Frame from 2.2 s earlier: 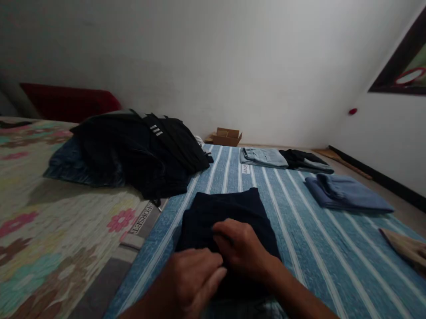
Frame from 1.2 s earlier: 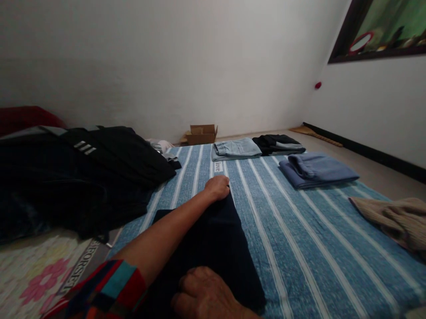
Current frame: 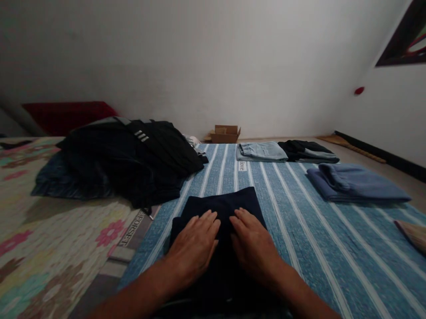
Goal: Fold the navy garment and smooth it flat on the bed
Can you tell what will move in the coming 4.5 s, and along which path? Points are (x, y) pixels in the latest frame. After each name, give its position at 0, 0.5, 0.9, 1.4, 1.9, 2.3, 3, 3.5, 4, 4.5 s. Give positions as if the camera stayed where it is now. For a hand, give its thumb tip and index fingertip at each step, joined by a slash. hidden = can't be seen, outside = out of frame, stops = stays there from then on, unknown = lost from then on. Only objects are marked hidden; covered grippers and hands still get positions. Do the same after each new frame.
left hand: (214, 240)/(222, 224) (212, 265)/(215, 231) (205, 246)/(208, 222) (189, 231)/(172, 216) (190, 235)/(177, 215) (188, 237)/(178, 216) (189, 236)/(181, 214) (191, 230)/(184, 211) (195, 230)/(203, 205) (224, 257)/(219, 215)
right hand: (235, 235)/(228, 221) (215, 256)/(227, 221) (215, 253)/(226, 221) (216, 254)/(227, 220) (239, 197)/(240, 190) (240, 199)/(246, 198) (242, 193)/(254, 191) (245, 193)/(257, 190) (245, 193)/(255, 191) (244, 193)/(252, 193)

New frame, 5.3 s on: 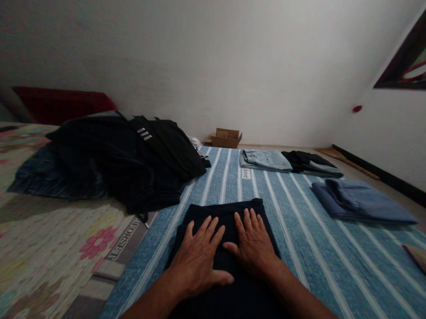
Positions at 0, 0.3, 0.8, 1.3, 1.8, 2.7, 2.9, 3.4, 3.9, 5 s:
right hand: (223, 243)/(236, 214) (224, 244)/(237, 216) (216, 270)/(229, 229) (217, 299)/(230, 248) stops

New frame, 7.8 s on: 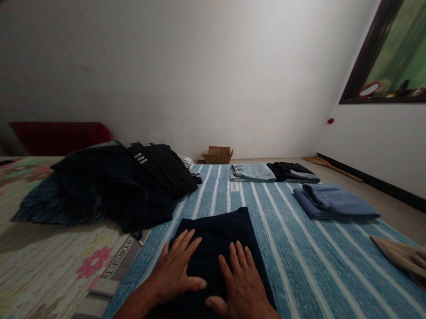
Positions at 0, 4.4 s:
left hand: (199, 287)/(201, 240) (204, 284)/(207, 250)
right hand: (209, 302)/(220, 257) (220, 267)/(230, 237)

